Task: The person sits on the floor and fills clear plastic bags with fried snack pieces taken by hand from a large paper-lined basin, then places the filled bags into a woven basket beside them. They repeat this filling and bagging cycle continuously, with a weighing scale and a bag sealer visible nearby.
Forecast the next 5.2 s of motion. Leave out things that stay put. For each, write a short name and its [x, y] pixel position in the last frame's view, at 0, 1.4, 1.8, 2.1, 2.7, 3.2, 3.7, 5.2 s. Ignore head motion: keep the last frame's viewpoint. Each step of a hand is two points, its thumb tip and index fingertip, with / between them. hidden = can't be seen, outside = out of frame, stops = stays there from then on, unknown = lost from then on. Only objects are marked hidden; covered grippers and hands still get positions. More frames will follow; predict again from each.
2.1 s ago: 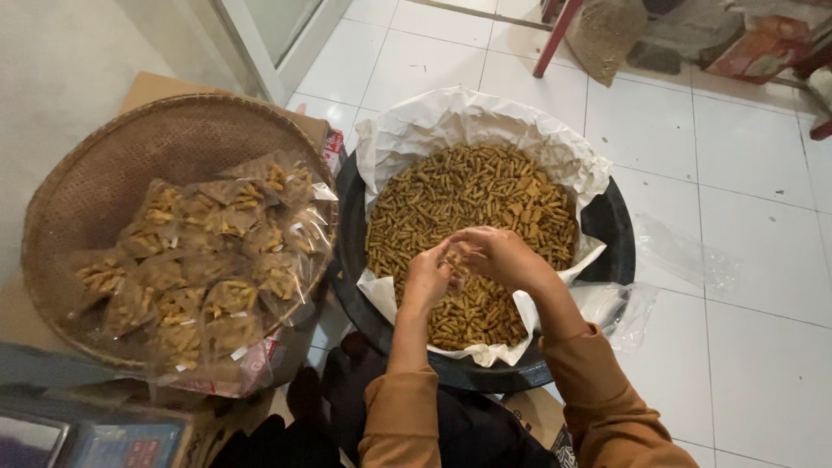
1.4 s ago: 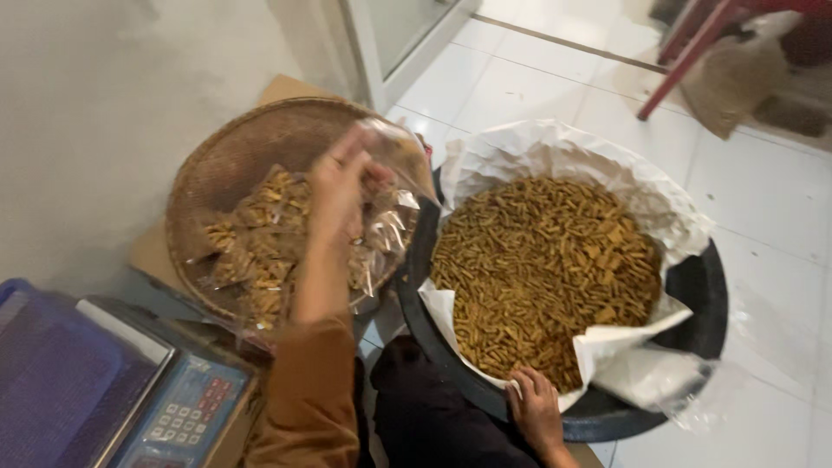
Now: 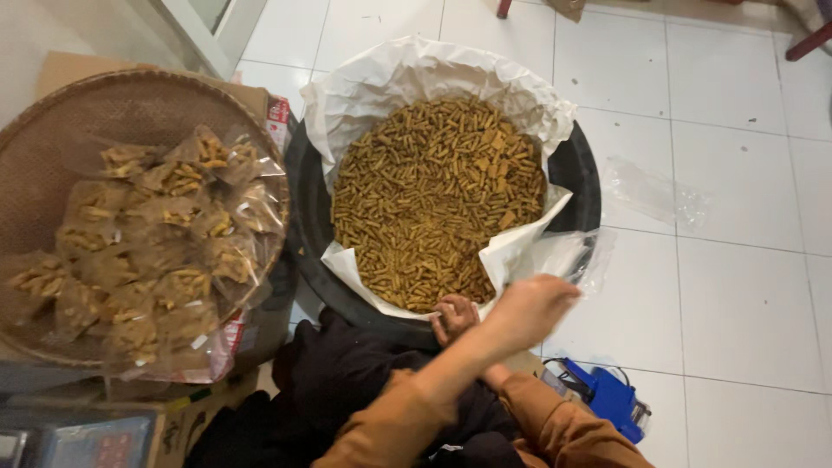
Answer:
clear plastic snack bag: hidden hidden hidden hidden [444, 215] [405, 238] [406, 242] [417, 267]
left hand: [569, 299]/[573, 292] [557, 282]/[557, 278] [557, 284]/[557, 282] [558, 280]/[561, 279] [411, 212]/[419, 213] [381, 226]/[381, 226] [396, 231]/[391, 234] [429, 241]/[404, 254]
right hand: [432, 316]/[439, 306] [428, 323]/[430, 316] [429, 320]/[431, 313] [426, 321]/[428, 312] [430, 323]/[433, 316] [433, 318]/[437, 313] [434, 316]/[440, 312] [435, 243]/[429, 239]

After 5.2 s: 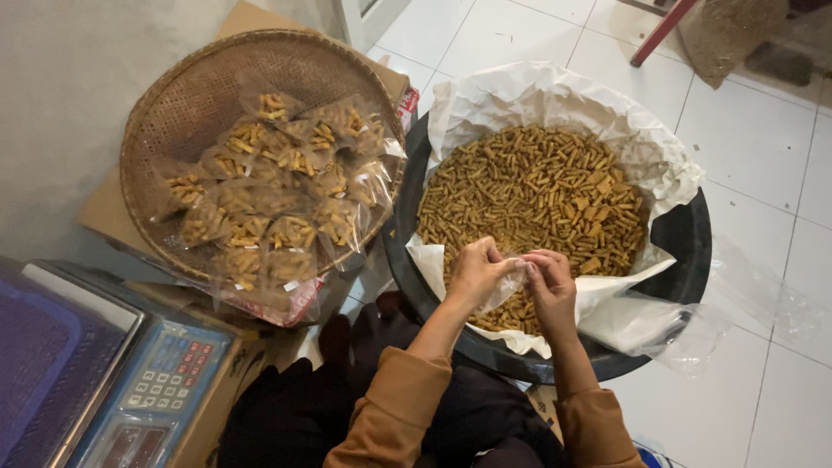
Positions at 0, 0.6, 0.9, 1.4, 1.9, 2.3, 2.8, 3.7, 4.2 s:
clear plastic snack bag: [503, 285] [516, 290] [522, 288] [521, 260] [516, 266] [522, 274] [516, 261] [450, 191] [449, 194]
left hand: [524, 263]/[493, 268] [515, 246]/[512, 260] [531, 260]/[527, 265] [516, 266]/[523, 260] [515, 274]/[516, 274] [527, 289]/[529, 289] [505, 254]/[506, 252] [431, 205]/[434, 181] [427, 206]/[432, 183]
right hand: [529, 266]/[523, 261] [530, 257]/[528, 257] [539, 250]/[538, 250] [537, 286]/[520, 269] [525, 334]/[518, 309] [525, 322]/[518, 299] [505, 309]/[512, 286] [431, 224]/[446, 202] [468, 225]/[482, 208]

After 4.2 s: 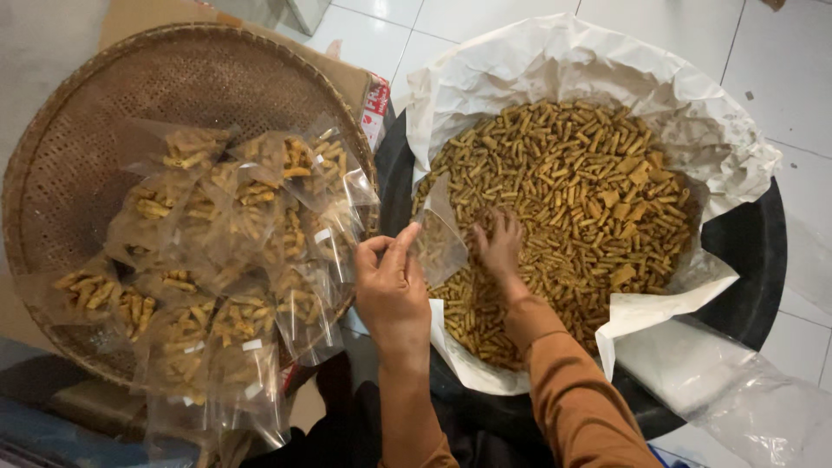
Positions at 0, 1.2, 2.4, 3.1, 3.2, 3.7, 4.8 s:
clear plastic snack bag: [438, 238] [489, 271] [427, 252] [443, 262] [443, 263] [467, 269] [497, 276]
left hand: [411, 256]/[413, 227] [467, 256]/[467, 246] [409, 262]/[402, 229] [421, 261]/[417, 229] [425, 260]/[419, 227] [444, 256]/[447, 227] [471, 261]/[474, 226]
right hand: [469, 226]/[484, 203] [585, 230]/[566, 212] [448, 232]/[478, 202] [445, 311]/[441, 273] [444, 303]/[434, 279] [512, 254]/[509, 253] [576, 264]/[543, 255]

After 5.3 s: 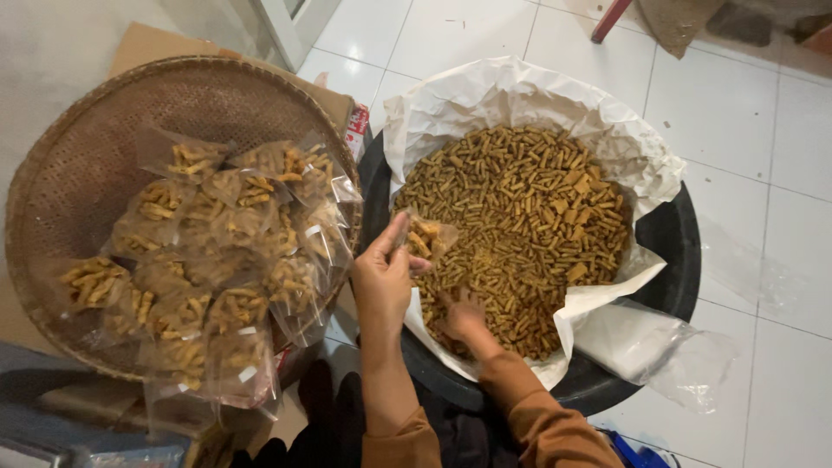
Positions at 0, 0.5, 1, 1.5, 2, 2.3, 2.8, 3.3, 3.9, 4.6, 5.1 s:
clear plastic snack bag: [426, 239] [434, 249] [228, 161] [96, 242] stops
clear plastic snack bag: hidden hidden hidden hidden hidden hidden hidden hidden hidden [649, 348] [453, 313]
left hand: [403, 246]/[403, 212] [409, 243]/[406, 218] [183, 172]/[159, 116] [107, 215]/[55, 219] [529, 288]/[541, 279] [681, 370]/[697, 359] [615, 355]/[616, 352] [631, 350]/[628, 351] [635, 352]/[632, 346] [656, 351]/[645, 346] [461, 290]/[451, 284]
right hand: [439, 322]/[441, 293] [464, 305]/[464, 306] [490, 348]/[490, 342] [489, 352]/[490, 347] [481, 358]/[483, 354] [478, 356]/[479, 350] [476, 360]/[473, 351] [474, 361]/[472, 352] [471, 358]/[470, 351] [476, 363]/[474, 344] [493, 341]/[495, 326]

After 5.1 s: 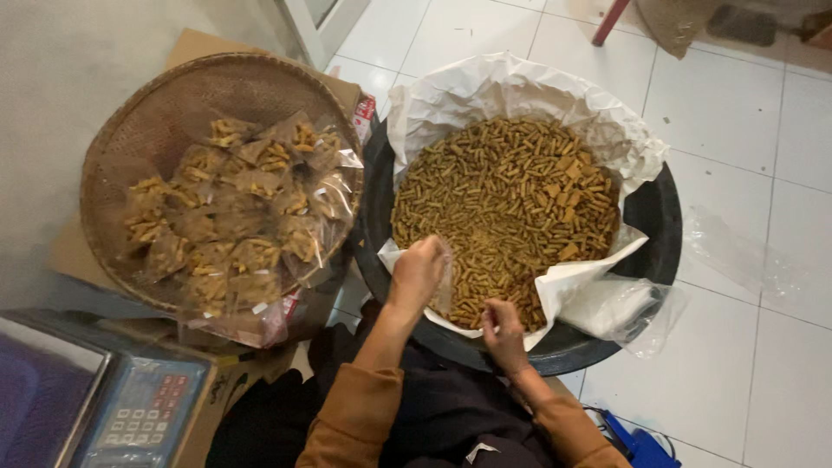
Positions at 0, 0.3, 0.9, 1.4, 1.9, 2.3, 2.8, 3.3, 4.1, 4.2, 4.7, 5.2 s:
clear plastic snack bag: [441, 276] [465, 275] [475, 280] [467, 236] [450, 226] [457, 230] [458, 230] [465, 235] [454, 224] [454, 227] [417, 202] [420, 208]
handful of fried snack sticks: hidden hidden hidden hidden hidden hidden [488, 271] [519, 219] hidden hidden hidden hidden
left hand: [449, 254]/[441, 250] [467, 266]/[464, 265] [473, 277]/[477, 275] [450, 236]/[453, 232] [429, 225]/[430, 210] [436, 232]/[437, 215] [443, 233]/[439, 219] [448, 236]/[446, 235] [449, 238]/[451, 227] [443, 241]/[446, 225] [408, 225]/[398, 195] [407, 225]/[399, 199]
right hand: [483, 312]/[485, 299] [476, 304]/[466, 284] [466, 314]/[465, 305] [456, 253]/[452, 247] [466, 234]/[473, 221] [447, 323]/[448, 301] [494, 245]/[487, 242] [552, 202]/[531, 195] [524, 191]/[520, 176] [556, 167]/[557, 162] [479, 213]/[503, 193] [468, 208]/[487, 190]

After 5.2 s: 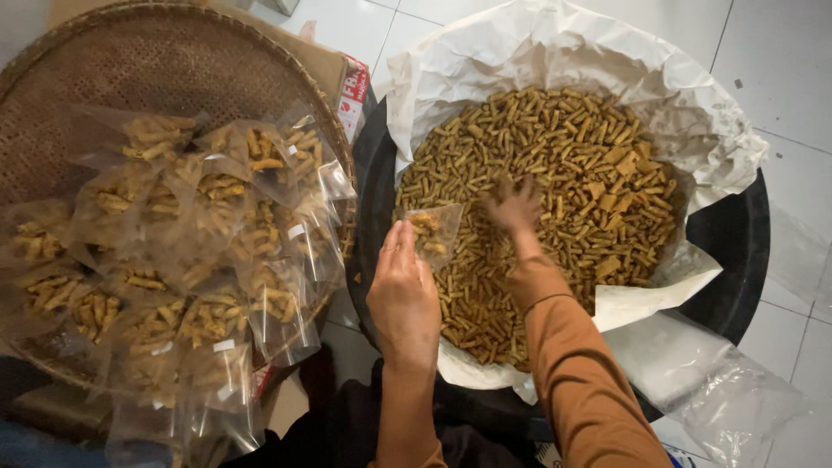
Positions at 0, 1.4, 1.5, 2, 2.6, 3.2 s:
clear plastic snack bag: [433, 233] [442, 239] [452, 236] [488, 237] [481, 235] [217, 139]
handful of fried snack sticks: hidden [465, 281] [495, 261] [557, 238] hidden hidden
left hand: [416, 256]/[404, 221] [422, 257]/[415, 222] [432, 251]/[425, 217] [468, 243]/[468, 212] [460, 238]/[454, 200] [145, 163]/[98, 94]
right hand: [482, 190]/[506, 166] [469, 252]/[455, 252] [520, 239]/[495, 240] [609, 230]/[574, 214] [567, 260]/[560, 259] [496, 350]/[503, 346]

